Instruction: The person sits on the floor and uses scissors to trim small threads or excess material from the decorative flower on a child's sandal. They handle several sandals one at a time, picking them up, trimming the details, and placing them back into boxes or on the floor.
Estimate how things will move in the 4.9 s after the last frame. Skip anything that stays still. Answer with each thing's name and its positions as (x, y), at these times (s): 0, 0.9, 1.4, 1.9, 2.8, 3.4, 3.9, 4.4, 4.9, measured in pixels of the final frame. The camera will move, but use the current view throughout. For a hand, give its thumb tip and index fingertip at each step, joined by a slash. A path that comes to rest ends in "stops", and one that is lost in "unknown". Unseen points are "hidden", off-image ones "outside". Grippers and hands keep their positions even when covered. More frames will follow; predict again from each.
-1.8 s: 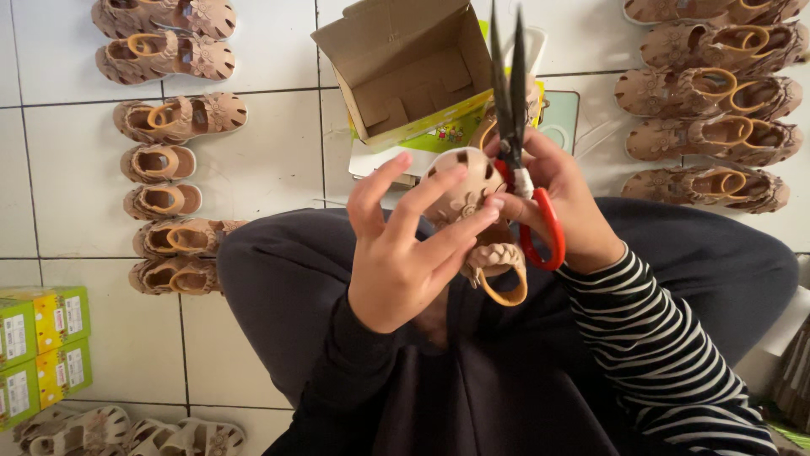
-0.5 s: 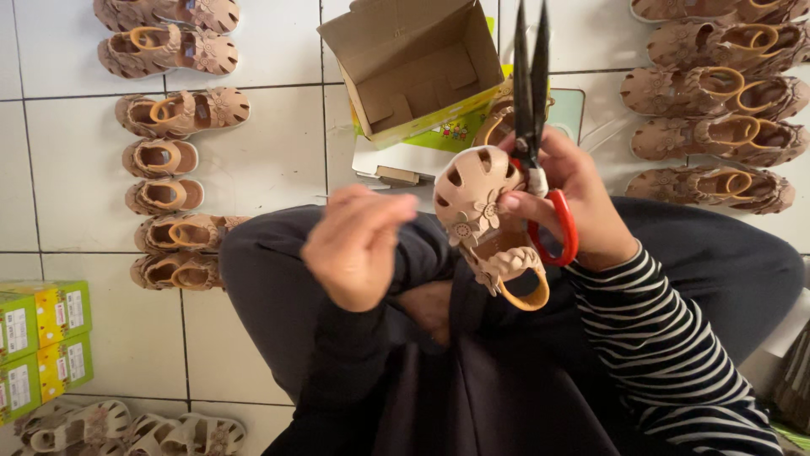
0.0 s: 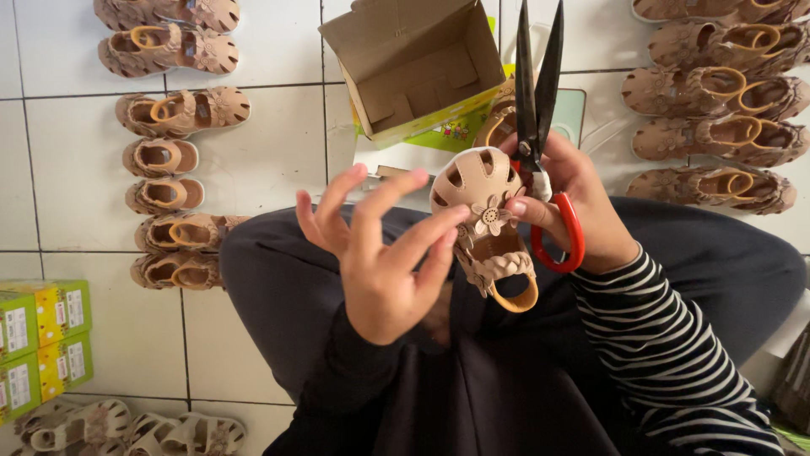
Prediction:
tan child's sandal with flowers: (485, 222) (478, 207) (482, 208) (479, 205) (481, 211) (476, 212) (433, 201) (406, 211) (413, 218)
red-handled scissors: (533, 157) (530, 152) (534, 144) (535, 158) (540, 152) (538, 153) (556, 223) (540, 264) (534, 263)
left hand: (451, 229)/(451, 218) (454, 199)/(445, 202) (432, 208)/(429, 203) (476, 216)/(436, 199) (453, 216)/(444, 209) (467, 224)/(448, 202) (410, 201)/(386, 152) (389, 214)/(361, 160) (400, 225)/(372, 170)
right hand: (501, 207)/(502, 154) (491, 193)/(507, 147) (498, 183)/(510, 141) (495, 192)/(514, 144) (500, 193)/(515, 146) (499, 194)/(510, 150) (580, 252)/(519, 207) (602, 286)/(531, 286) (594, 282)/(526, 286)

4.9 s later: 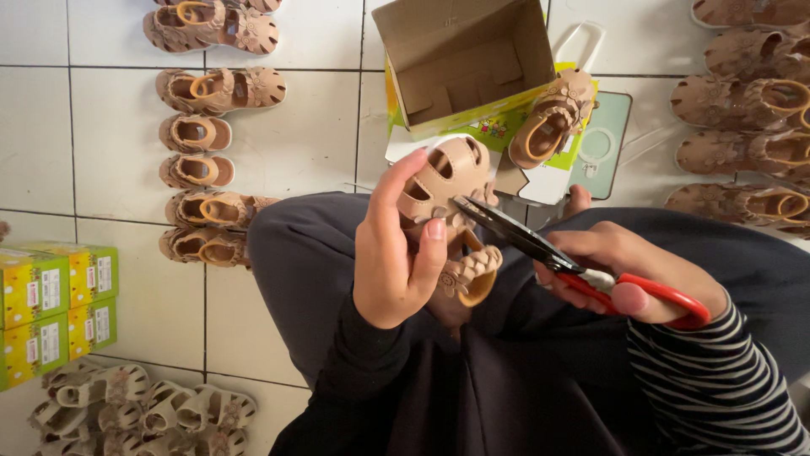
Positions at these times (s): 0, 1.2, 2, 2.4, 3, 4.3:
tan child's sandal with flowers: (451, 213) (447, 215) (444, 212) (516, 210) (513, 206) (532, 168)
red-handled scissors: (572, 270) (585, 275) (624, 265) (574, 170) (596, 171) (615, 161)
left hand: (437, 219)/(412, 161) (437, 226)/(413, 172) (429, 218)/(403, 164) (499, 213)/(485, 170) (497, 210)/(487, 203) (503, 203)/(473, 185)
right hand: (642, 296)/(557, 293) (661, 291)/(572, 305) (688, 277)/(597, 288) (527, 228)/(543, 151) (518, 228)/(562, 161) (530, 191)/(583, 142)

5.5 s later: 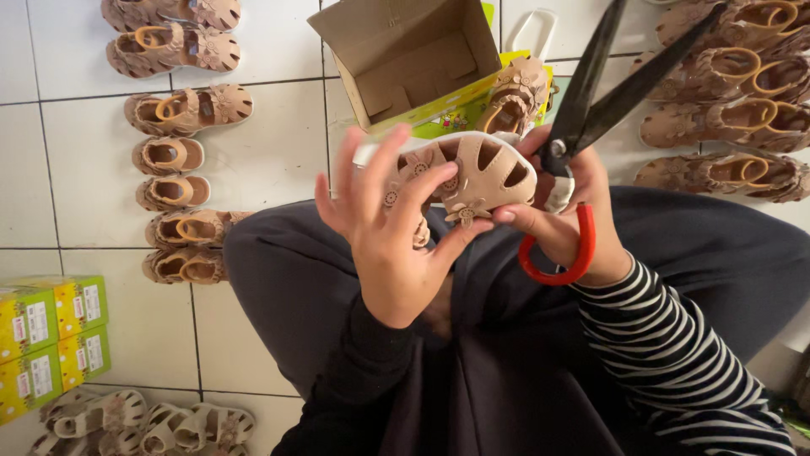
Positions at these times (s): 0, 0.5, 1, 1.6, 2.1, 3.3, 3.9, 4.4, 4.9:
tan child's sandal with flowers: (463, 184) (437, 193) (431, 209) (476, 213) (475, 211) (474, 217) (481, 223) (475, 215) (482, 221)
red-handled scissors: (558, 152) (512, 168) (475, 256) hidden hidden hidden hidden (426, 209) (426, 209)
left hand: (488, 220)/(448, 170) (443, 211)/(416, 180) (433, 225)/(408, 201) (475, 238)/(455, 193) (458, 224)/(445, 205) (415, 225)/(418, 234) (457, 253)/(451, 236) (448, 221)/(435, 230) (405, 244)/(401, 269)
right hand: (500, 214)/(522, 145) (493, 215)/(494, 185) (437, 240)/(409, 192) (468, 251)/(472, 164) (463, 240)/(475, 168) (473, 245)/(467, 175) (478, 257)/(460, 186) (472, 248)/(457, 180) (500, 242)/(479, 173)

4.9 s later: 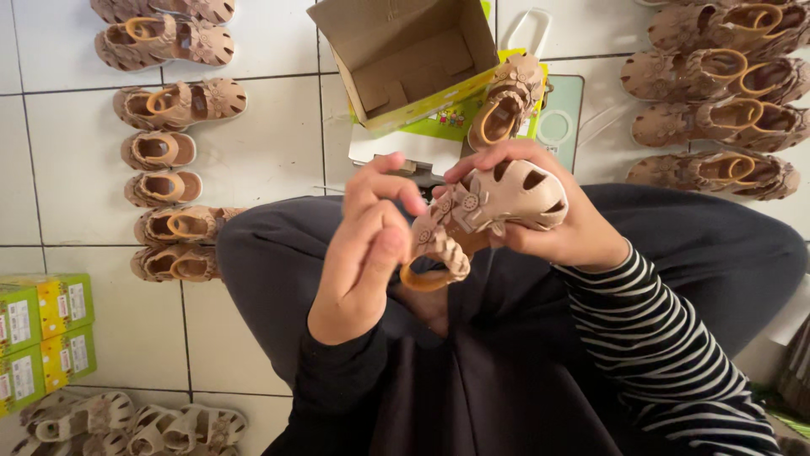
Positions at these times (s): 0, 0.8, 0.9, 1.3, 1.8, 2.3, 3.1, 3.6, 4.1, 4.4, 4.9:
tan child's sandal with flowers: (481, 213) (488, 227) (487, 227) (495, 236) (494, 230) (494, 229) (500, 223) (499, 216) (493, 228) (477, 221) (462, 215)
left hand: (405, 234)/(401, 261) (465, 241)/(466, 228) (467, 240)/(464, 233) (468, 245)/(467, 241) (468, 233)/(468, 234) (343, 206)/(339, 205) (452, 236)/(446, 218) (463, 229)/(457, 230) (469, 240)/(451, 199) (478, 233)/(443, 191) (452, 231)/(437, 148)
right hand: (498, 233)/(478, 165) (496, 259)/(471, 187) (497, 259)/(472, 188) (504, 266)/(472, 201) (496, 255)/(465, 192) (515, 245)/(477, 182) (516, 244)/(484, 174) (511, 238)/(483, 164) (514, 244)/(487, 156) (507, 222)/(483, 133) (487, 223)/(483, 138)

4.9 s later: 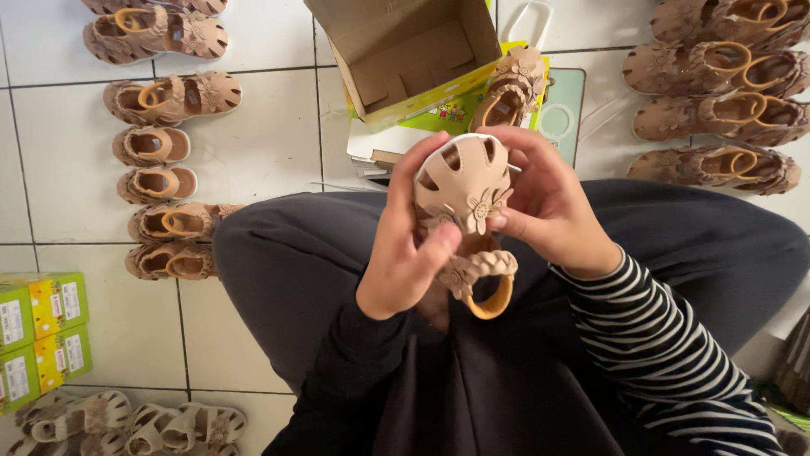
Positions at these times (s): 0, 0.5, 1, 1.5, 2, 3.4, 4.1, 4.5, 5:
tan child's sandal with flowers: (466, 213) (468, 213) (440, 176) (448, 172) (447, 174) (450, 177) (458, 181) (452, 176) (459, 174)
left hand: (457, 229)/(440, 144) (455, 223)/(434, 152) (438, 196)/(377, 140) (455, 200)/(390, 151) (455, 201)/(393, 156) (458, 200)/(398, 159) (463, 207)/(408, 178) (460, 202)/(396, 166) (469, 196)/(409, 163)
right hand: (491, 220)/(486, 134) (495, 218)/(492, 130) (513, 196)/(499, 182) (472, 212)/(479, 195) (475, 210)/(483, 209) (486, 197)/(490, 197) (488, 201)/(490, 206) (487, 196)/(491, 203) (490, 194)/(496, 197)

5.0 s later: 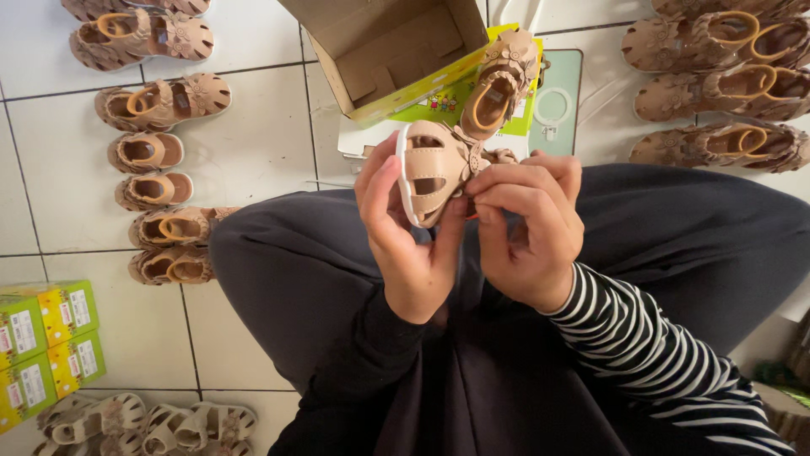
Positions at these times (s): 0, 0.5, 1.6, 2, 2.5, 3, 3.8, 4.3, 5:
tan child's sandal with flowers: (445, 171) (431, 164) (426, 167) (429, 170) (448, 174) (430, 167) (409, 175) (387, 169) (398, 163)
red-handled scissors: (471, 213) (471, 213) (471, 213) (471, 213) (471, 213) (471, 213) (471, 213) (471, 213) (459, 193)
left hand: (459, 193)/(392, 163) (442, 183)/(380, 151) (431, 185)/(369, 163) (435, 189)/(373, 168) (452, 191)/(386, 159) (405, 180)/(365, 117) (370, 154)/(431, 119) (308, 146)/(401, 111) (324, 141)/(402, 106)
right hand: (480, 190)/(485, 193) (490, 174)/(492, 181) (517, 212)/(486, 193) (467, 204)/(471, 169) (480, 185)/(483, 191) (628, 81)/(631, 87) (485, 160)/(471, 124) (468, 205)/(466, 196) (423, 236)/(424, 228)

